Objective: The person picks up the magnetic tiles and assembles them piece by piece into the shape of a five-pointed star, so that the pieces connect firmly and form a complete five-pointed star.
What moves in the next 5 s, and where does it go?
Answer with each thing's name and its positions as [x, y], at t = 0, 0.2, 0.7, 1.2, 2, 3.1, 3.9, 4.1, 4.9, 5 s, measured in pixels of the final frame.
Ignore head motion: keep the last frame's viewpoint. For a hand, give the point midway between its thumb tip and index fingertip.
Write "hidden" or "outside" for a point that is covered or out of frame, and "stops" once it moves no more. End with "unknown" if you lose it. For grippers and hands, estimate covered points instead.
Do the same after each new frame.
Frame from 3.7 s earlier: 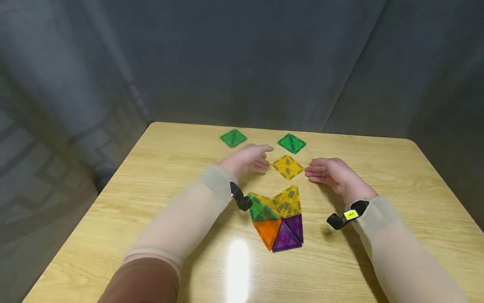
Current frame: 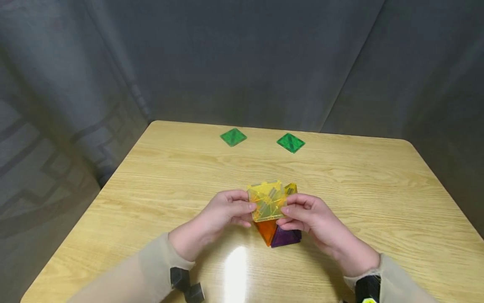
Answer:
multicolored magnetic tile star assembly: [281, 226] [281, 226] [281, 226] [281, 226] [281, 226] [281, 226] [279, 211] [278, 209] [275, 206] [274, 207]
yellow diamond magnetic tile piece: [267, 201] [265, 198] [265, 197] [263, 224] [263, 233] [263, 231] [263, 229] [260, 224] [252, 207] [252, 206]
left hand: [258, 208] [260, 212] [254, 203] [250, 217] [254, 228] [256, 233] [254, 231] [250, 224] [234, 200] [233, 199]
right hand: [284, 211] [282, 210] [280, 210] [280, 237] [285, 246] [281, 246] [301, 229] [316, 202] stops

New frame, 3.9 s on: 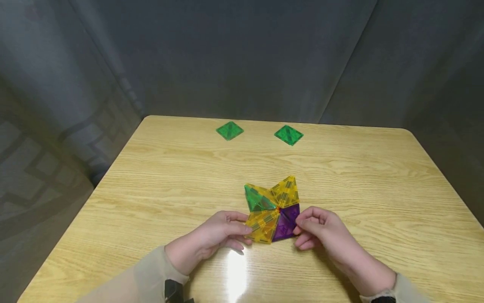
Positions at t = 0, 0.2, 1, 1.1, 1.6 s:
yellow diamond magnetic tile piece: [262, 226] [259, 220] [250, 203] stops
left hand: [252, 228] [248, 221] [232, 196] [231, 195] [176, 99]
right hand: [300, 224] [316, 196] [316, 195] [318, 194] [323, 110]

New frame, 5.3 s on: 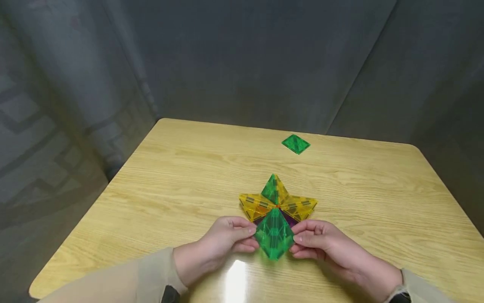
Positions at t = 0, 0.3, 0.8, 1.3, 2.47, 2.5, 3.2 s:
multicolored magnetic tile star assembly: [278, 205] [278, 205] [278, 205] [278, 205] [271, 196] stops
yellow diamond magnetic tile piece: [256, 205] [256, 205] [256, 205] [256, 205] [256, 181] stops
green diamond magnetic tile piece: [274, 234] [273, 228] [271, 229] [268, 229] [250, 203] stops
left hand: [260, 234] [259, 233] [257, 228] [254, 226] [240, 191] [240, 190] [259, 113]
right hand: [296, 239] [295, 243] [294, 242] [291, 242] [325, 194] [327, 189] [325, 140]

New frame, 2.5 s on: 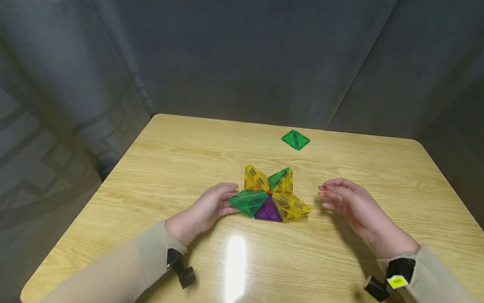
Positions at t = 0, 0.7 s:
left hand: [239, 189] [258, 109]
right hand: [329, 188] [326, 136]

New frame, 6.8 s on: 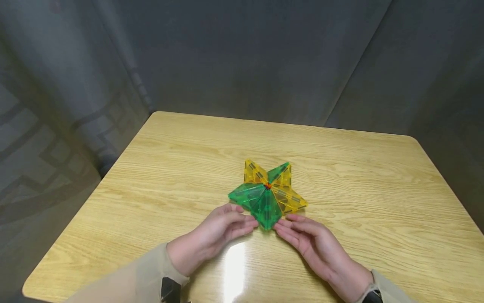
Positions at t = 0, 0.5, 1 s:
green diamond magnetic tile piece: [245, 194] [245, 193] [244, 183]
left hand: [248, 216] [240, 212] [227, 186]
right hand: [294, 221] [308, 212] [308, 207]

